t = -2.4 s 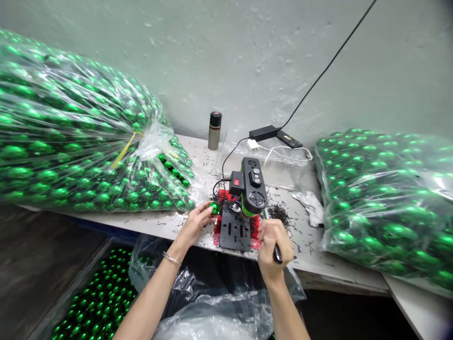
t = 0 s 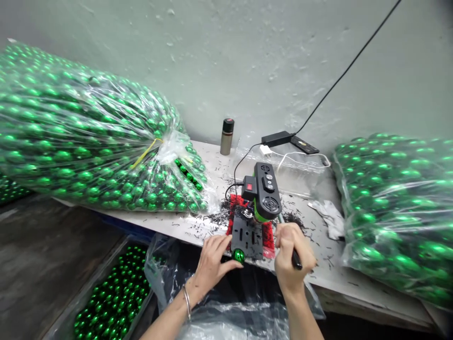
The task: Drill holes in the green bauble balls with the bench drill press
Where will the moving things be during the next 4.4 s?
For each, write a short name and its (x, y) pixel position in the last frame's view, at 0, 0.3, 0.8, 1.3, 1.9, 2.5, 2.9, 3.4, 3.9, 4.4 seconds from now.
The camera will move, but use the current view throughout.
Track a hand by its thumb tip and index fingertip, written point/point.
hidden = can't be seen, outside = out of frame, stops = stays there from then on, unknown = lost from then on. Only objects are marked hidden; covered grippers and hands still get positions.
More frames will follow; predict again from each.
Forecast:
drill press lever with black grip: (295, 258) (292, 259) (290, 260) (295, 257) (300, 253) (295, 259) (287, 267) (276, 268) (298, 257) (288, 262)
shiny green bauble: (239, 255) (222, 282) hidden hidden hidden hidden hidden hidden hidden hidden
shiny green bauble: hidden hidden (211, 192) (243, 223) (250, 230) (251, 232) (252, 230) (250, 228) (249, 232) (226, 293)
left hand: (238, 257)/(234, 236) (201, 191)/(203, 190) (215, 195)/(211, 187) (245, 227)/(239, 217) (247, 235)/(245, 226) (249, 237)/(249, 228) (251, 237)/(248, 227) (252, 238)/(250, 226) (251, 240)/(249, 228) (201, 188)/(204, 187)
right hand: (283, 232)/(279, 249) (280, 234)/(276, 250) (281, 237)/(276, 253) (283, 232)/(277, 247) (286, 227)/(281, 244) (283, 235)/(276, 249) (277, 243)/(269, 252) (272, 252)/(263, 256) (286, 234)/(278, 249) (278, 239)/(273, 253)

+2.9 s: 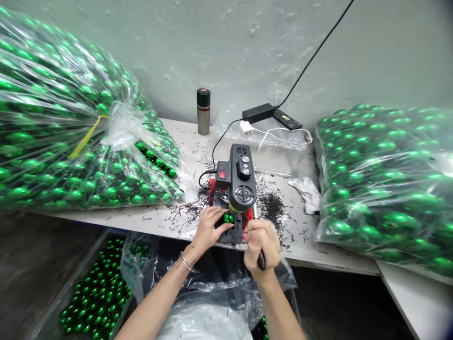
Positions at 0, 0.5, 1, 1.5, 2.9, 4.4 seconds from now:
drill press lever with black grip: (261, 258) (252, 256) (273, 249) (263, 253) (264, 254) (269, 252)
shiny green bauble: (229, 218) (227, 217) (224, 223) (196, 295) hidden hidden
shiny green bauble: hidden hidden hidden hidden (228, 216) (216, 247)
left hand: (231, 222)/(228, 212) (232, 223)/(229, 212) (230, 226)/(228, 214) (174, 175)/(179, 173) (229, 221)/(230, 211) (206, 219)/(204, 203)
right hand: (253, 234)/(244, 243) (249, 241)/(240, 244) (261, 224)/(253, 241) (253, 229)/(247, 244) (255, 230)/(248, 246) (257, 224)/(253, 242)

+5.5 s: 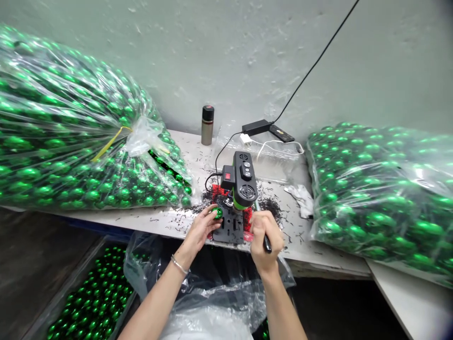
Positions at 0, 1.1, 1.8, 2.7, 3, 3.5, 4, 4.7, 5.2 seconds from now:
drill press lever with black grip: (266, 243) (266, 243) (254, 250) (270, 235) (265, 241) (265, 243) (265, 243) (264, 244) (254, 247)
shiny green bauble: (218, 213) (232, 220) (231, 215) (222, 232) (215, 275) hidden hidden hidden hidden
shiny green bauble: hidden hidden hidden hidden hidden hidden (201, 207) (229, 218) (231, 219)
left hand: (219, 211)/(217, 205) (233, 224)/(233, 213) (235, 225)/(233, 215) (228, 240)/(226, 225) (194, 213)/(197, 206) (191, 192)/(196, 189) (201, 204)/(202, 203) (230, 221)/(231, 214) (234, 224)/(234, 216)
right hand: (258, 221)/(252, 232) (257, 221)/(252, 236) (251, 235)/(243, 241) (261, 214)/(256, 232) (257, 221)/(252, 238) (257, 223)/(252, 237) (257, 222)/(251, 237) (255, 223)/(250, 235) (251, 233)/(243, 239)

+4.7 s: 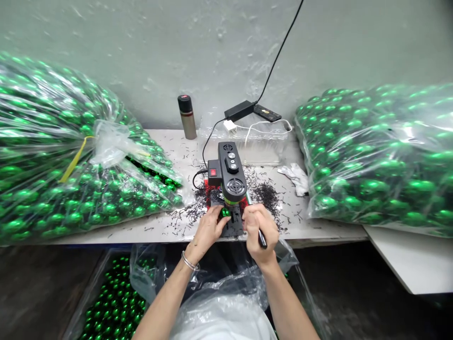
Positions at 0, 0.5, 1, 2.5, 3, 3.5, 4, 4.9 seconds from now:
drill press lever with black grip: (260, 237) (252, 241) hidden (260, 237) (260, 238) (253, 240) (248, 238) (259, 238)
shiny green bauble: hidden hidden hidden (203, 211) (225, 211) (227, 213) (228, 212) hidden
left hand: (227, 215)/(227, 208) (231, 217)/(230, 210) (231, 217)/(229, 209) (208, 211)/(207, 200) (227, 214)/(225, 204) (230, 216)/(227, 208) (231, 216)/(227, 207) (187, 193)/(189, 191)
right hand: (249, 216)/(245, 231) (247, 226)/(240, 234) unknown

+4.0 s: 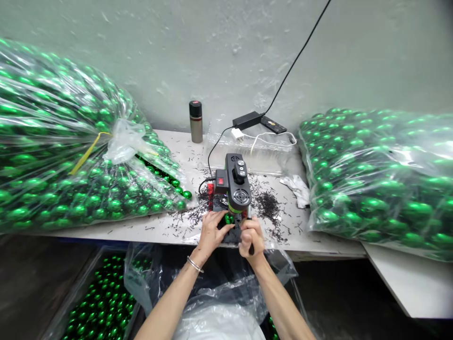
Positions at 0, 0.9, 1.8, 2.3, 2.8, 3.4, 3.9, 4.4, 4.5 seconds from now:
drill press lever with black grip: (251, 246) (263, 246) (264, 245) (261, 248) (251, 246) (266, 247) (263, 246) stops
shiny green bauble: (187, 195) hidden (224, 217) (229, 219) (229, 218) (225, 249) hidden hidden hidden
shiny green bauble: hidden hidden (187, 195) (187, 195) (187, 195) (187, 195) (196, 202) (206, 211) (214, 212)
left hand: (232, 222)/(229, 213) (189, 195)/(192, 194) (227, 220)/(225, 212) (232, 222)/(228, 214) (233, 223)/(229, 214) (226, 246)/(216, 220) (194, 195)/(194, 194) (204, 206)/(205, 201) (214, 210)/(213, 204)
right hand: (247, 234)/(242, 240) (255, 225)/(250, 241) (255, 225)/(249, 240) (252, 229)/(246, 239) (248, 236)/(241, 240) (257, 223)/(251, 238) (254, 226)/(249, 240) stops

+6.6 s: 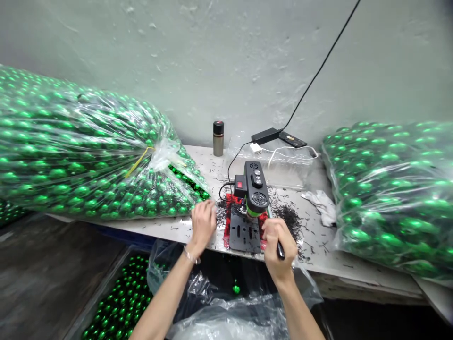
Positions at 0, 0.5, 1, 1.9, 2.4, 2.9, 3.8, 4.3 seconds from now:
drill press lever with black grip: (280, 248) (279, 251) (278, 252) (272, 255) (271, 256) (270, 255) (281, 247) (280, 248)
shiny green bauble: hidden (208, 192) (237, 220) (249, 223) (248, 222) (248, 224) (227, 271) hidden
left hand: (215, 211)/(216, 207) (212, 196)/(209, 189) (238, 221)/(236, 214) (249, 231)/(246, 222) (250, 231)/(247, 223) (249, 231)/(247, 222) (212, 205)/(214, 204) (212, 200)/(211, 193)
right hand: (270, 229)/(265, 241) (270, 230)/(265, 245) (269, 231)/(264, 245) (266, 239)/(259, 244) (266, 241)/(259, 245) (265, 241)/(258, 246) (271, 226)/(267, 241) (270, 228)/(266, 240)

